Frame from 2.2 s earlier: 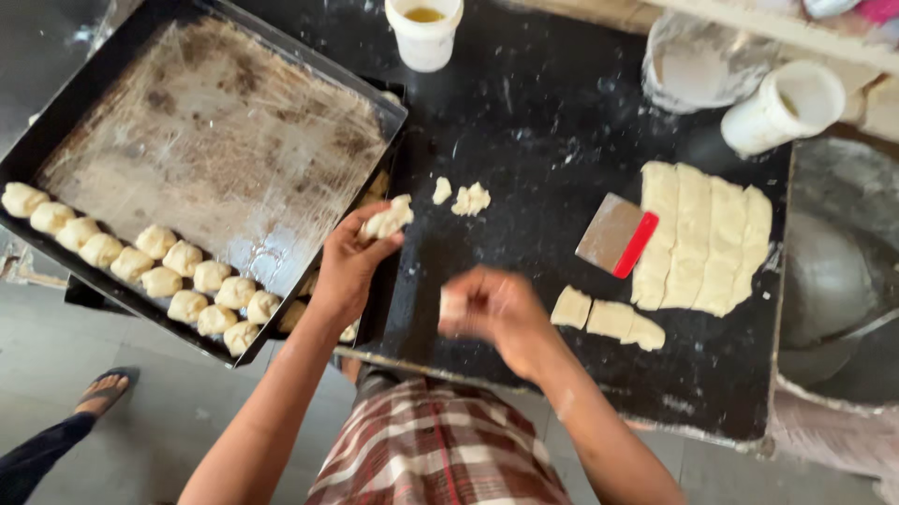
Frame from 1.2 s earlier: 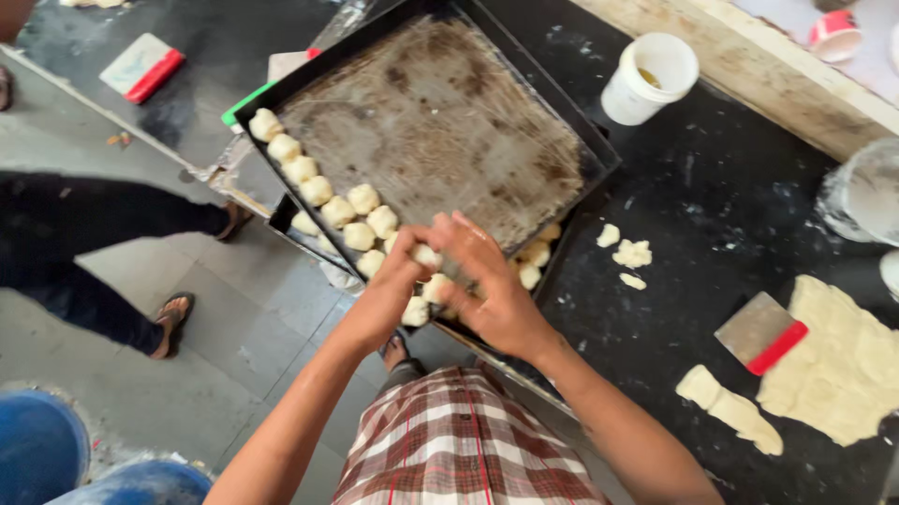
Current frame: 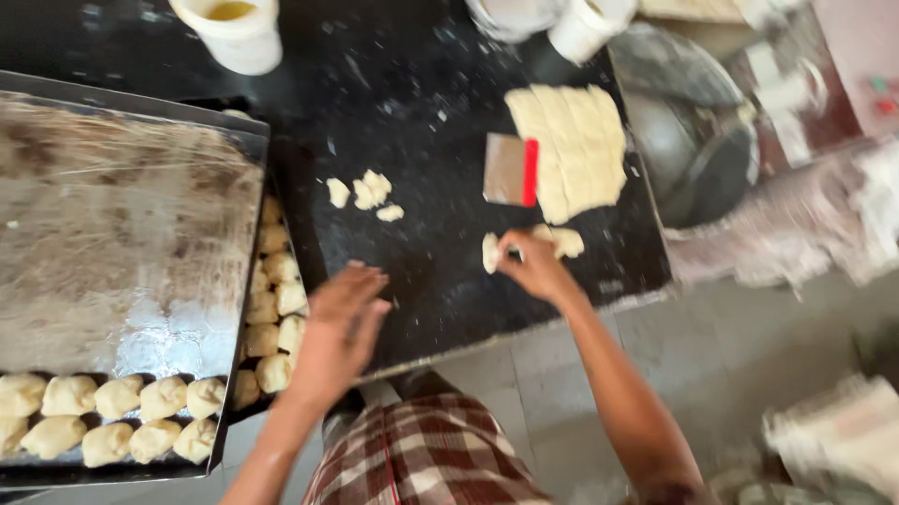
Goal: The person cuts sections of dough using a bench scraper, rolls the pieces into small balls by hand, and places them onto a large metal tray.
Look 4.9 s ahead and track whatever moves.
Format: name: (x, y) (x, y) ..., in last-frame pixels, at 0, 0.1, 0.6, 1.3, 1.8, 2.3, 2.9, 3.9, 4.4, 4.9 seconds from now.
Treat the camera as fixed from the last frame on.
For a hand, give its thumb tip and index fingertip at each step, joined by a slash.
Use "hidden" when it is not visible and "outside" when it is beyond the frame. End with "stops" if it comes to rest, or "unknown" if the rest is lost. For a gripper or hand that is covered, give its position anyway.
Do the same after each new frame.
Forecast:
small dough piece: (493, 252) (440, 275) (328, 273) (354, 250) (337, 283) (214, 332) outside stops
small dough piece: (531, 229) (531, 229) (531, 229) (531, 229) (531, 229) (531, 229) (531, 229) (518, 244) (394, 238) (375, 246)
left hand: (385, 305)/(382, 276) (408, 306)/(397, 265) (336, 286)/(316, 257) (367, 274)/(358, 244) (336, 290)/(334, 280) (222, 369)/(201, 319) outside (433, 301)/(432, 265) (371, 256)/(388, 231) (360, 251)/(353, 241)
right hand: (488, 263)/(493, 252) (452, 272)/(455, 260) (356, 266)/(345, 258) (370, 253)/(349, 232) (372, 285)/(348, 253) (204, 341)/(153, 288) outside (496, 257)/(515, 241) (418, 264)/(394, 244) (401, 282)/(401, 266)

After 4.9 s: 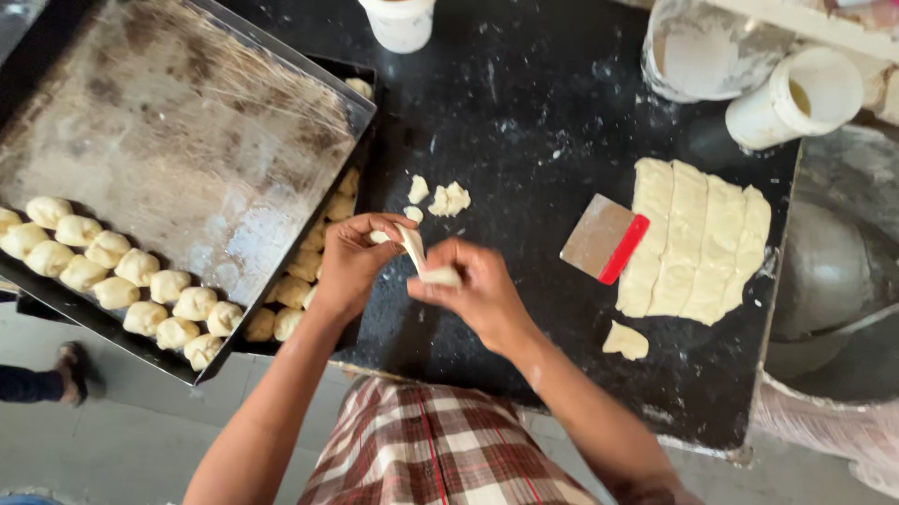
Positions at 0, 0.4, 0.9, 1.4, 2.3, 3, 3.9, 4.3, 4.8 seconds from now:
small dough piece: (413, 250) (423, 263) (319, 276) hidden hidden outside stops
small dough piece: (625, 341) (625, 341) (625, 341) (625, 341) (640, 335) (383, 279) (361, 303) (347, 316) (227, 320)
left hand: (405, 245)/(402, 234) (411, 262)/(408, 244) (326, 276)/(335, 243) (26, 291)/(56, 231) (162, 176)/(152, 157) (391, 291)/(396, 254) (359, 303)/(373, 263) (352, 330)/(356, 304) (254, 304)/(259, 292)
right hand: (422, 291)/(430, 276) (438, 270)/(435, 230) (342, 304)/(326, 295) (82, 324)/(5, 290) (620, 303)/(635, 299) (383, 277)/(389, 244) (372, 345)/(368, 311) (380, 315)/(372, 287) (259, 320)/(253, 296)

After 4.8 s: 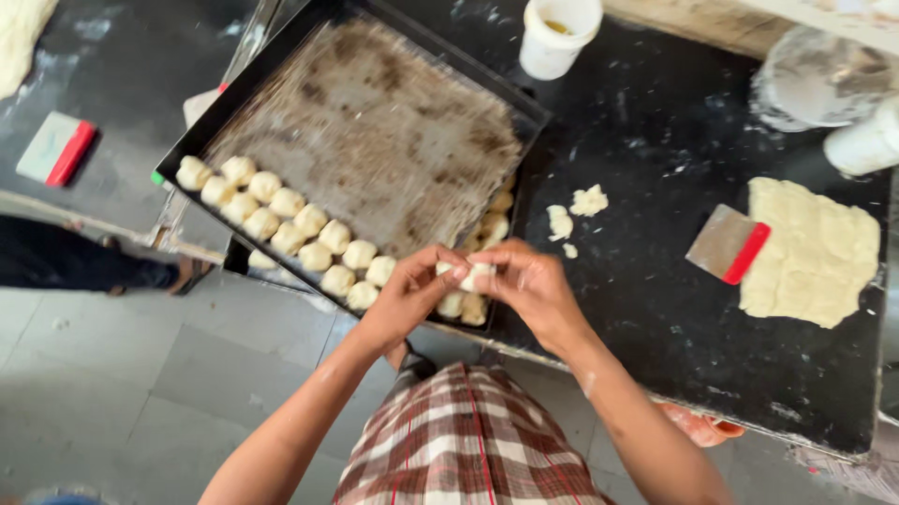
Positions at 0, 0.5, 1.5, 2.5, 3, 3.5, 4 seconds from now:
bench scraper with red handle: (728, 244) (728, 244) (728, 244) (728, 244) (728, 244) (728, 244) (648, 176)
small dough piece: (465, 274) (343, 240) hidden hidden hidden hidden hidden
long dough strip: (760, 247) (760, 247) (760, 247) (778, 237) (755, 287) (734, 291) (688, 290)
left hand: (461, 271)/(464, 263) (354, 264)/(363, 223) (357, 195)/(365, 175) (673, 306)/(672, 288) (682, 318)/(674, 300) (621, 301)/(626, 284) (563, 308)/(574, 275)
right hand: (479, 280)/(472, 262) (361, 245)/(354, 210) (575, 221)/(581, 206) (711, 256)/(744, 247) (732, 305)/(717, 276) (686, 341)/(658, 294) (623, 204)/(671, 153)

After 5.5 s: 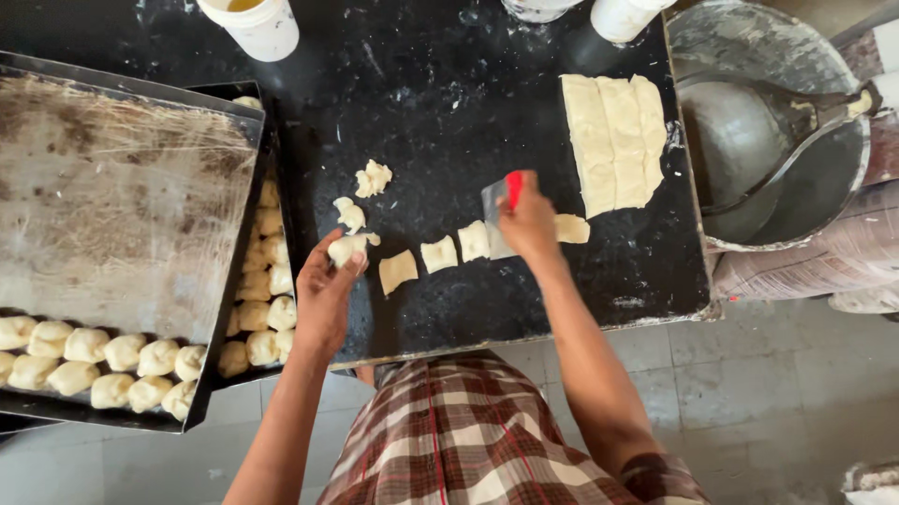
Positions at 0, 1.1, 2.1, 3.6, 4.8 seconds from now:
bench scraper with red handle: (503, 210) (559, 158) stops
small dough piece: (348, 250) (366, 266) (219, 281) hidden (216, 336)
left hand: (358, 261)/(345, 233) (365, 285)/(360, 244) (230, 295)/(213, 280) (249, 333)/(242, 303) (378, 274)/(386, 244)
right hand: (503, 195)/(520, 175) (372, 281)/(359, 261) (332, 299)/(341, 271) (395, 259)/(392, 238) (399, 290)/(374, 274)

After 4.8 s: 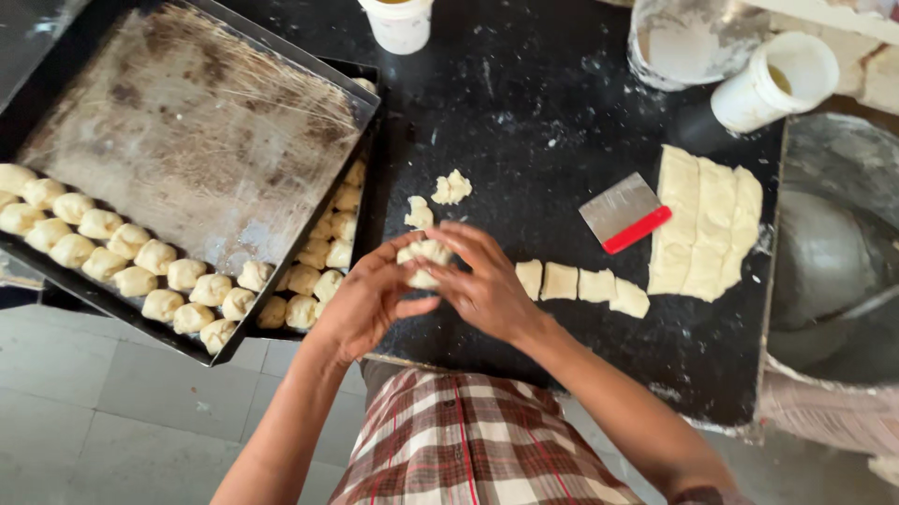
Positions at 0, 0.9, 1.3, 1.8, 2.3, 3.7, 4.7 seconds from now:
small dough piece: (424, 261) (323, 264) (179, 291) (121, 278) (57, 264) stops
small dough piece: (528, 278) (528, 278) (528, 278) (528, 278) (411, 241) (396, 230) (236, 237)
left hand: (413, 262)/(429, 237) (330, 264)/(328, 246) (201, 297)/(221, 258) (231, 278)/(244, 252) (375, 257)/(387, 238) (374, 236)/(373, 205) (188, 251)/(188, 219)
right hand: (428, 283)/(410, 261) (330, 306)/(324, 298) (216, 304)/(209, 268) (326, 267)/(329, 255) (404, 258)/(409, 235) (404, 281)/(398, 272) (258, 243)/(259, 220)

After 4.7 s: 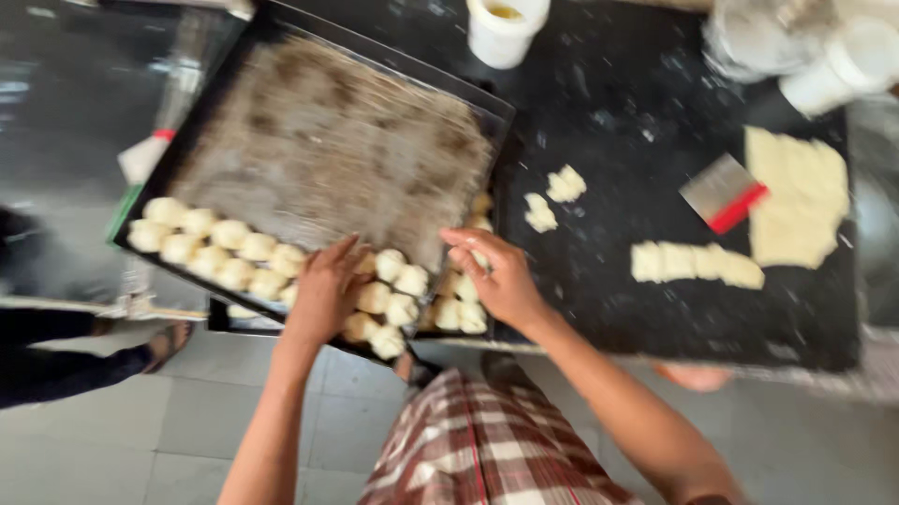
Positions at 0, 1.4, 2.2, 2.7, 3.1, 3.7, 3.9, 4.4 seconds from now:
small dough piece: (648, 262) (486, 226) (496, 182) (519, 171) (556, 187) (531, 214) (476, 208) (381, 235)
left hand: (360, 274)/(361, 244) (502, 249)/(489, 224) (499, 233)/(481, 193) (510, 219)/(511, 191) (553, 209)/(552, 198) (529, 233)/(518, 215) (472, 220)/(470, 192) (366, 252)/(346, 196)
right hand: (451, 258)/(444, 238) (501, 230)/(502, 223) (481, 185)/(474, 172) (528, 192)/(521, 166) (575, 204)/(573, 190) (545, 222)/(542, 204) (495, 256)/(476, 233) (395, 284)/(365, 229)

